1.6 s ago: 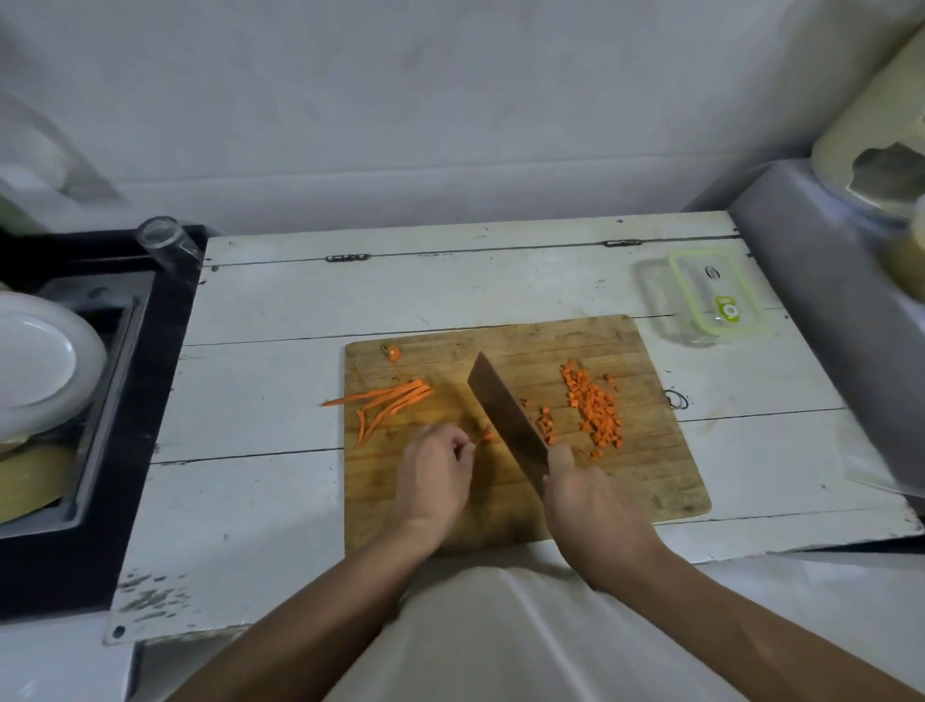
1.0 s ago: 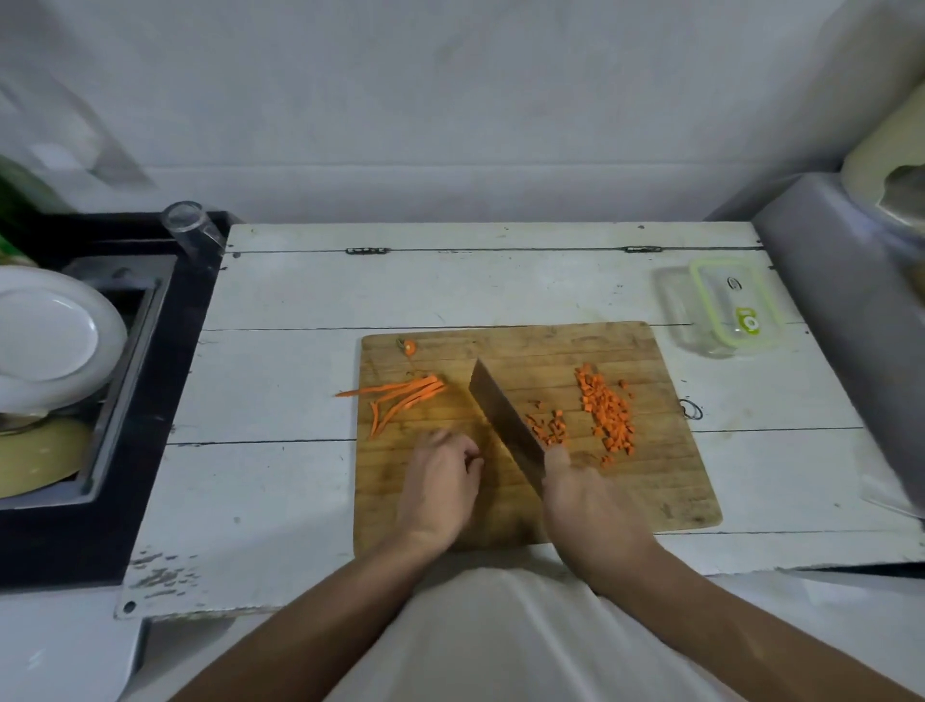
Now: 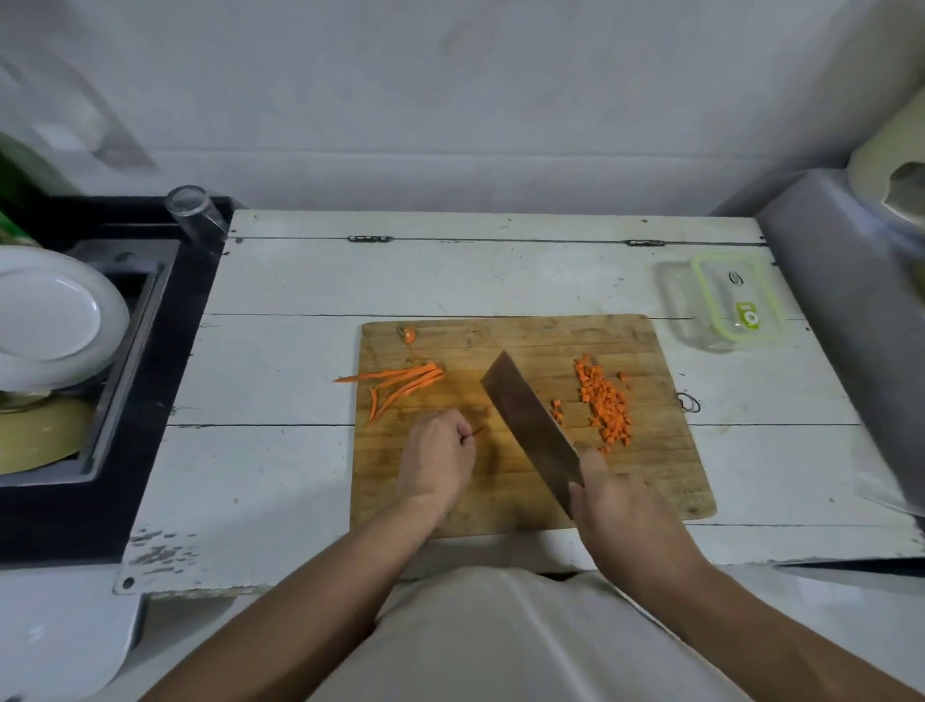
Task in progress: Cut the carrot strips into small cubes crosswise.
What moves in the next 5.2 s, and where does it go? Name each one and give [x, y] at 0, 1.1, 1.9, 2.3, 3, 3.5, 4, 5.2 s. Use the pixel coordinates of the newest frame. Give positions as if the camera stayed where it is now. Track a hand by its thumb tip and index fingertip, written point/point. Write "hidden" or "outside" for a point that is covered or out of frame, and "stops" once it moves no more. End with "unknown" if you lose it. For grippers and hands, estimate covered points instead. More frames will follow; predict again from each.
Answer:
cleaver with wooden handle: [536, 434] [509, 445] [511, 450] [515, 446] [498, 443] [499, 448] [588, 410] [620, 454]
small bunch of carrot strips: [471, 434] [446, 451] [458, 435] [464, 434] hidden hidden hidden hidden
left hand: [469, 431]/[474, 434] [451, 441]/[451, 433] [458, 430]/[459, 429] [467, 426]/[467, 429] [459, 421]/[465, 433] [437, 418]/[451, 430] [434, 437]/[443, 427] [610, 439]/[642, 440]
right hand: [571, 481]/[576, 477] [559, 488]/[551, 484] [558, 502]/[555, 496] [553, 492]/[558, 495] [552, 505]/[539, 489] [539, 494]/[539, 490] [618, 463]/[613, 451] [669, 488]/[652, 475]

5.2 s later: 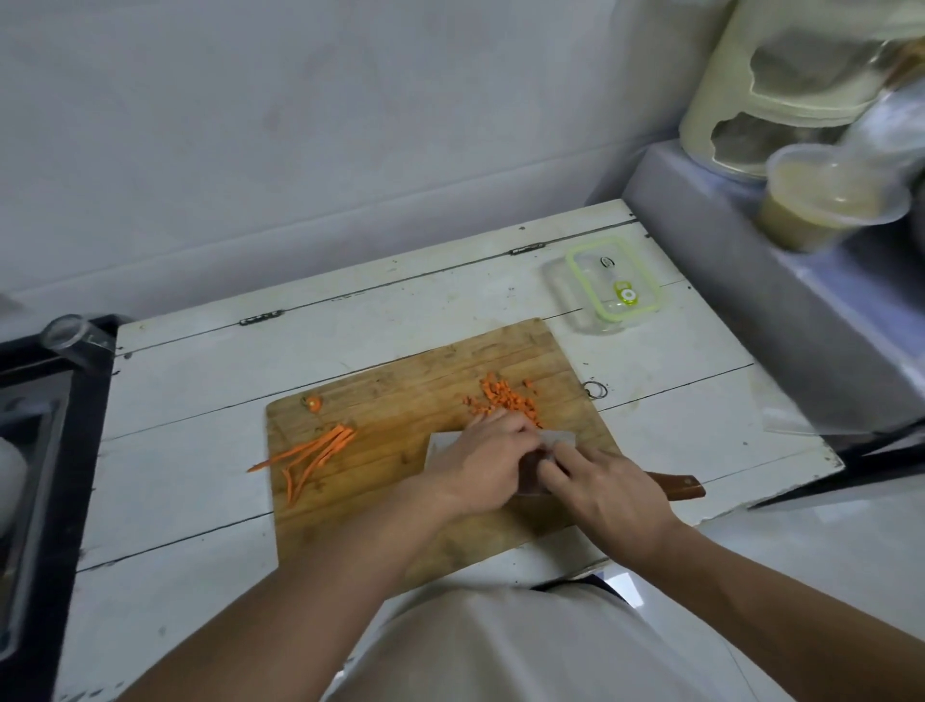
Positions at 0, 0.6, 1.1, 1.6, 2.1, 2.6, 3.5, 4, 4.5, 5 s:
cleaver with wooden handle: [529, 463] [458, 473] [483, 417] [417, 450] [431, 458] [441, 455] [427, 454] [424, 463] [399, 433] [416, 460]
bunch of long carrot strips: [314, 452] [325, 446] [379, 458] [404, 470] [416, 470] stops
left hand: [516, 452]/[549, 442] [301, 414]/[309, 416] [376, 463]/[380, 444] [394, 482]/[399, 477] [406, 481]/[414, 472] [412, 478]/[411, 470] [408, 479]/[417, 471] [406, 483]/[416, 478] [393, 494]/[413, 485] [402, 482]/[413, 474]
right hand: [581, 483]/[561, 475] [508, 508]/[500, 500] [522, 448]/[525, 457] [454, 480]/[452, 480] [488, 506]/[479, 499] [486, 503]/[478, 490] [480, 505]/[469, 488] [487, 514]/[469, 493] [451, 473]/[440, 465] [467, 498]/[458, 495]

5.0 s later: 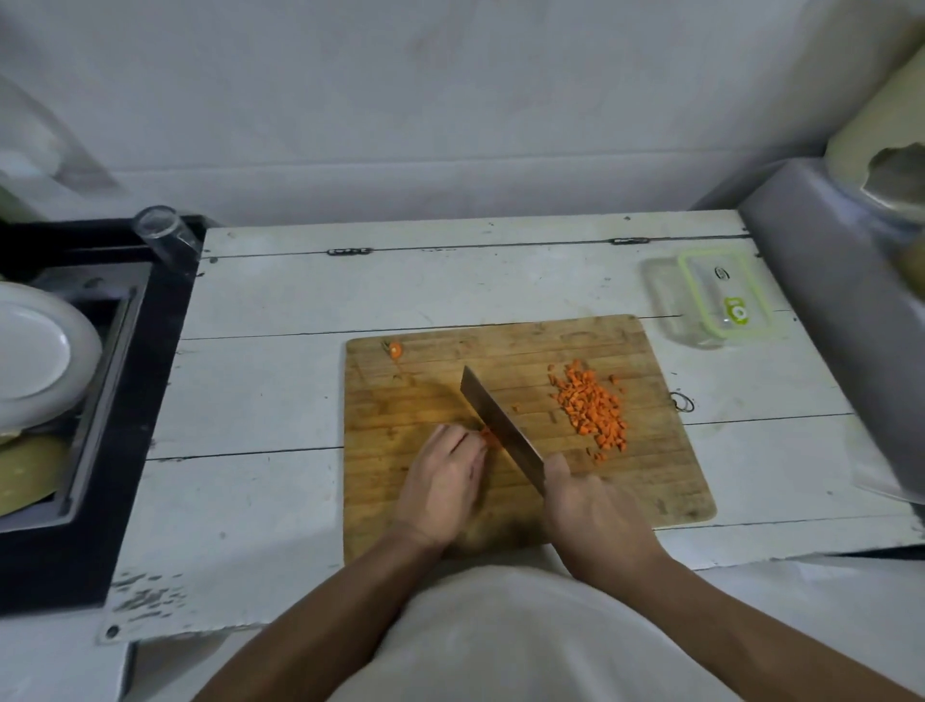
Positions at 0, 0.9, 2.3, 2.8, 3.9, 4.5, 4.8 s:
cleaver with wooden handle: [507, 433] [509, 426] [508, 451] [536, 418] [511, 434] [468, 411] [496, 436]
bunch of long carrot strips: [484, 440] [483, 436] [481, 448] [470, 448] [471, 448] [468, 459] [456, 460]
left hand: [480, 450]/[490, 445] [478, 446]/[484, 443] [475, 451]/[479, 453] [469, 461]/[469, 435] [469, 457]/[470, 457] [465, 453]/[464, 465] [452, 469]/[451, 454]
right hand: [555, 482]/[546, 477] [553, 476]/[548, 480] [572, 516]/[553, 499] [570, 460]/[570, 464] [555, 484]/[553, 486] [514, 463]/[505, 462] [538, 488]/[538, 491]

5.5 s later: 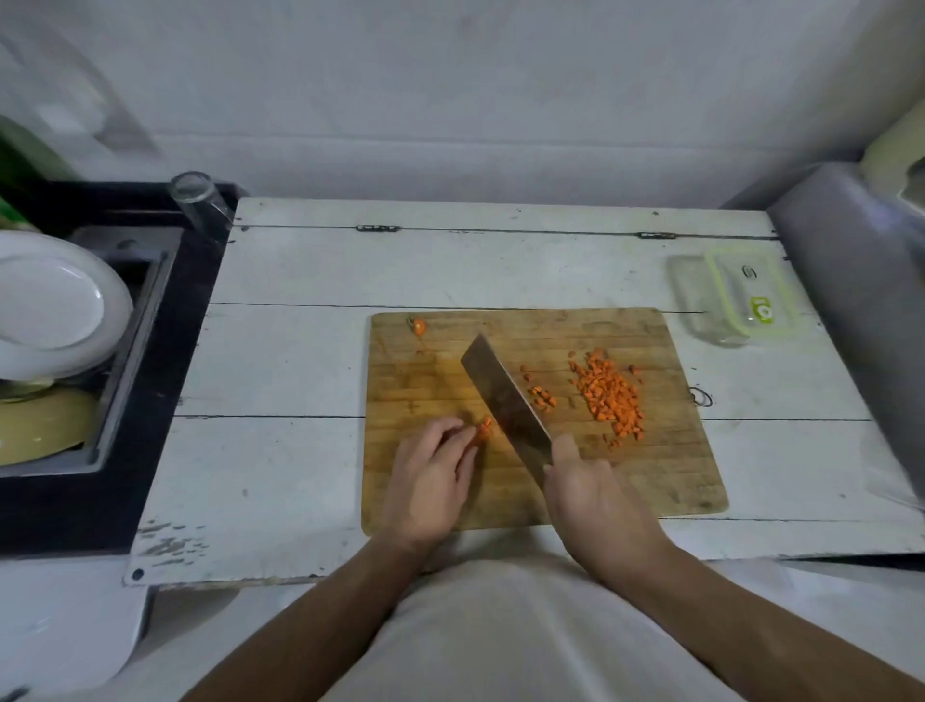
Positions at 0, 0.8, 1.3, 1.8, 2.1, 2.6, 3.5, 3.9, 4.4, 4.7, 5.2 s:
cleaver with wooden handle: [512, 414] [516, 401] [471, 393] [495, 434] [461, 398] [507, 424] [491, 426] [510, 393] [463, 396] [521, 399] [467, 388]
bunch of long carrot strips: [480, 430] [475, 438] [474, 445] [471, 439] [468, 447] [482, 434] [476, 441] [474, 439] [474, 442] [470, 442] [467, 450]
left hand: [469, 448]/[472, 429] [469, 448]/[471, 447] [462, 457]/[470, 449] [465, 447]/[472, 452] [452, 466]/[471, 460] [474, 451]/[489, 442] [470, 446]/[470, 440] [467, 447]/[464, 431] [462, 447]/[465, 449] [463, 450]/[462, 436] [459, 452]/[464, 449]
right hand: [554, 464]/[557, 466] [551, 442]/[553, 442] [525, 442]/[511, 436] [542, 486]/[536, 479] [512, 448]/[498, 443] [552, 469]/[551, 461] [544, 475]/[530, 470] [545, 443]/[543, 443] [513, 444]/[502, 440] [547, 444]/[556, 448] [508, 437]/[500, 433]

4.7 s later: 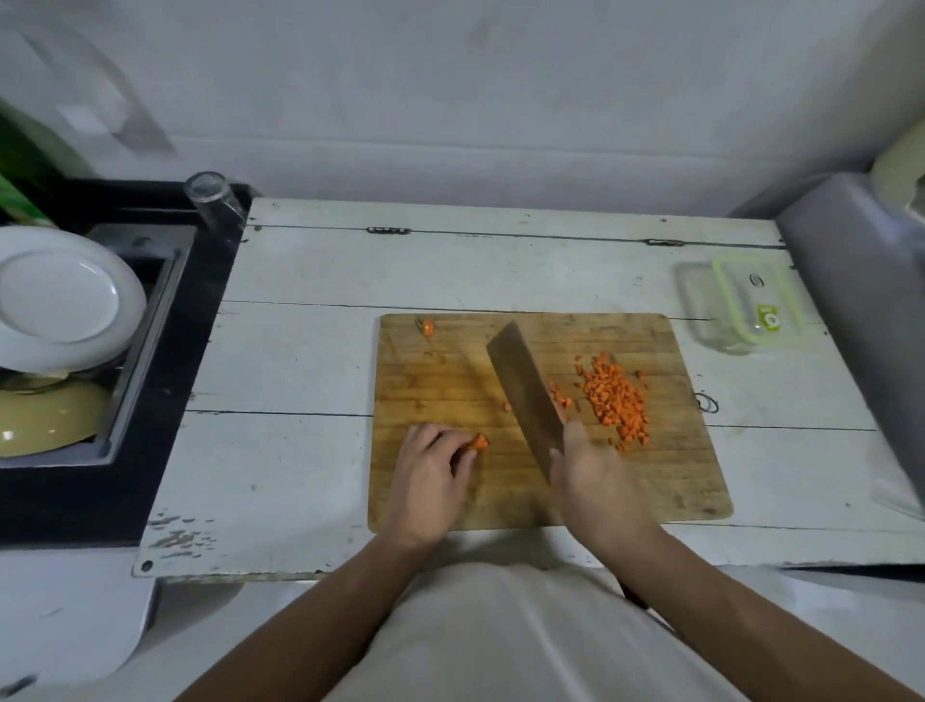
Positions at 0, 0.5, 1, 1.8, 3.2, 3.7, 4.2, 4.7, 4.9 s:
cleaver with wooden handle: [529, 401] [476, 390] [476, 429] [481, 442] [454, 444] [500, 389] [545, 387] [532, 440] [552, 463]
bunch of long carrot strips: [477, 443] [474, 451] [467, 456] [460, 453] hidden hidden hidden hidden hidden
left hand: [470, 451]/[469, 437] [466, 452]/[471, 450] [462, 454]/[463, 454] [457, 446]/[459, 449] [441, 454]/[443, 460] [419, 453]/[434, 448] [486, 483]/[524, 415] [386, 414]/[405, 390] [483, 440]/[514, 437]
right hand: [555, 446]/[563, 451] [515, 439]/[507, 434] [531, 486]/[516, 474] [534, 493]/[522, 483] [518, 494]/[499, 480] [529, 430]/[539, 429] [558, 422]/[542, 406] [613, 480]/[593, 462] [628, 499]/[610, 486]

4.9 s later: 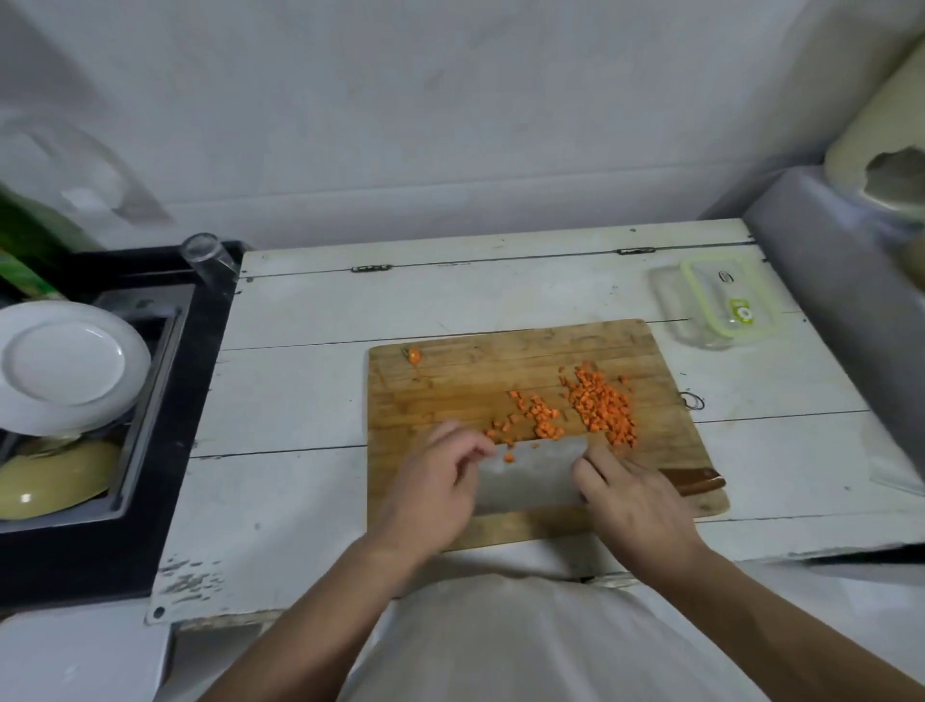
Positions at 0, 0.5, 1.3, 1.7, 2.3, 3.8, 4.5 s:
cleaver with wooden handle: [538, 473] [552, 492] [500, 455] [457, 433] [534, 436] [617, 419] [584, 382]
left hand: [464, 456]/[493, 450] [525, 467]/[560, 466] [339, 423]/[365, 396] [357, 476]/[372, 446] [414, 466]/[427, 434] [536, 416]/[554, 399] [537, 428]/[545, 429]
right hand: [616, 502]/[594, 490] [604, 500]/[591, 491] [556, 489]/[535, 480] [497, 493]/[483, 468] [576, 485]/[567, 479] [713, 471]/[680, 445] [636, 462]/[625, 419]

